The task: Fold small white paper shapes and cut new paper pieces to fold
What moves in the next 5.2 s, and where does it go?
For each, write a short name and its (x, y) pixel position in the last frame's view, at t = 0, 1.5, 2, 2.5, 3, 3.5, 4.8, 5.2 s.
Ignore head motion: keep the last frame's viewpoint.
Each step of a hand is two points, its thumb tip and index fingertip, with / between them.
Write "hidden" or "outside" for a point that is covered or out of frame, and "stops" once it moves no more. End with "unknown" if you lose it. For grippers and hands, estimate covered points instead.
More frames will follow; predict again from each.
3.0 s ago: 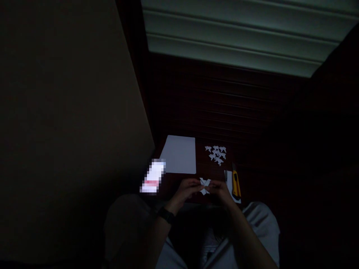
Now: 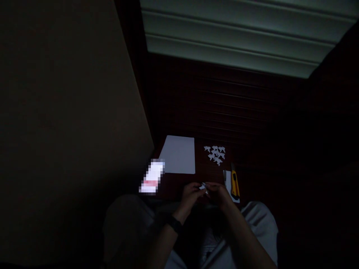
small white folded paper shape: (204, 188) (205, 191) (203, 195) (204, 190) (202, 190) (203, 191) (201, 192) (200, 192)
left hand: (207, 190)/(203, 187) (204, 187)/(204, 192) (203, 193)/(201, 199) (206, 195)/(201, 196) (204, 196)/(201, 198) (203, 197)/(201, 201) (201, 202)/(200, 200) (203, 193)/(202, 192)
right hand: (208, 186)/(207, 183) (206, 188)/(210, 185) (204, 200)/(205, 197) (207, 189)/(209, 188) (204, 191)/(205, 190) (203, 193)/(205, 194) (200, 199)/(202, 201) (201, 198)/(204, 200)

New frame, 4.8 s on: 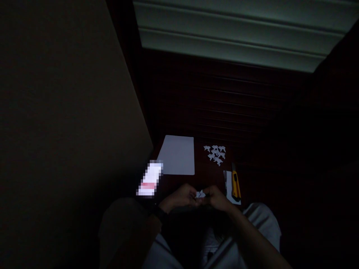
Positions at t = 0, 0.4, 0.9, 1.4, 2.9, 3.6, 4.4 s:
left hand: (201, 205)/(200, 203) (203, 196)/(201, 194) (201, 196)/(201, 198) (200, 194)/(199, 198) (200, 193)/(199, 186) (201, 192)/(201, 188) (201, 193)/(200, 190)
right hand: (200, 201)/(201, 204) (200, 200)/(204, 202) (201, 203)/(208, 207) (201, 201)/(206, 206) (204, 192)/(202, 187) (203, 192)/(202, 187) (204, 194)/(203, 191)

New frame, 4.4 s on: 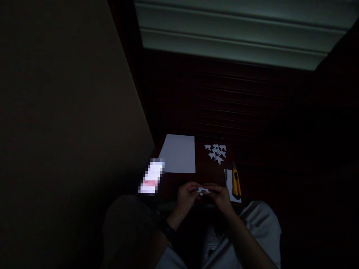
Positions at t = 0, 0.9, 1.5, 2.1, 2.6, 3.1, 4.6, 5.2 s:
small white folded paper shape: (203, 191) (206, 192) (208, 192) (213, 193) (212, 197) (213, 201) stops
left hand: (202, 190)/(201, 187) (203, 192)/(204, 188) (203, 191)/(206, 191) (205, 200)/(212, 195) (205, 203)/(211, 199) (206, 206)/(214, 203) (207, 202)/(212, 202) (208, 202)/(211, 203)
right hand: (205, 191)/(203, 188) (208, 190)/(207, 189) (210, 193)/(209, 191) (219, 194)/(215, 195) (219, 198)/(216, 200) (222, 203)/(218, 204) (217, 202)/(215, 204) (216, 203)/(215, 205)

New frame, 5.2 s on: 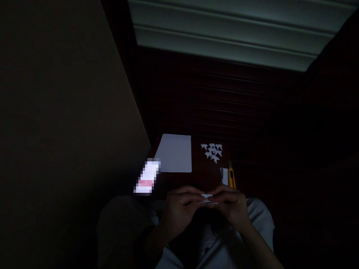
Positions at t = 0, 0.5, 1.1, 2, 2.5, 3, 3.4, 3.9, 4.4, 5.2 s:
small white folded paper shape: (207, 199) (206, 197) (207, 198) (208, 208) (212, 220) (209, 217) (208, 212) (209, 213) stops
left hand: (204, 201)/(207, 201) (204, 200)/(206, 201) (203, 201)/(203, 201) (205, 206)/(188, 205) (200, 222)/(210, 224) (199, 219)/(208, 221) (198, 211)/(206, 208) (201, 211)/(208, 210) (199, 210)/(206, 214) (197, 212)/(206, 215)
right hand: (211, 201)/(211, 203) (207, 201)/(210, 202) (207, 202)/(217, 195) (211, 208)/(222, 209) (224, 219)/(228, 228) (218, 213)/(220, 225) (216, 215)/(214, 214) (213, 209)/(209, 213) (218, 212)/(211, 218) (223, 216)/(213, 220)

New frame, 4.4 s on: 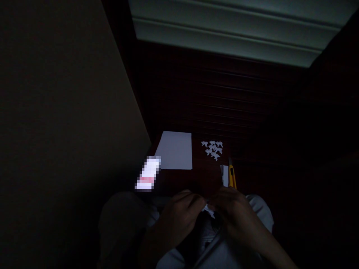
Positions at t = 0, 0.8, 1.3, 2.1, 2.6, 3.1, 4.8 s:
small white folded paper shape: (209, 210) (208, 211) (208, 207) (209, 198) (211, 199) (217, 198) (198, 165)
left hand: (200, 206)/(206, 209) (198, 208)/(206, 211) (203, 208)/(210, 207) (204, 200)/(205, 196) (206, 201)/(206, 197) (215, 215)/(209, 198) (196, 166)/(198, 173)
right hand: (218, 208)/(211, 213) (223, 211)/(213, 215) (218, 206)/(208, 205) (212, 200)/(211, 200) (213, 202)/(216, 205) (218, 200)/(224, 199) unknown

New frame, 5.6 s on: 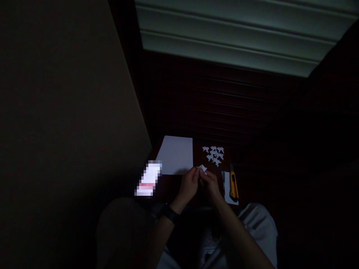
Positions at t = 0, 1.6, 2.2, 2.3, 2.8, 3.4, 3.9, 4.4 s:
small white folded paper shape: (202, 170) (197, 179) (197, 178) (197, 180) stops
left hand: (199, 171)/(200, 177) (199, 184)/(191, 189) (199, 184)/(191, 189) (199, 185)/(190, 190) (196, 194)/(199, 184) (195, 196)/(198, 185) (196, 188)/(198, 181) (195, 186)/(198, 186)
right hand: (202, 171)/(200, 178) (203, 188)/(202, 184) (200, 185)/(202, 182) (200, 185)/(203, 184) (208, 195)/(205, 192) (208, 197)/(204, 196) (207, 180)/(206, 183) (203, 184)/(203, 185)

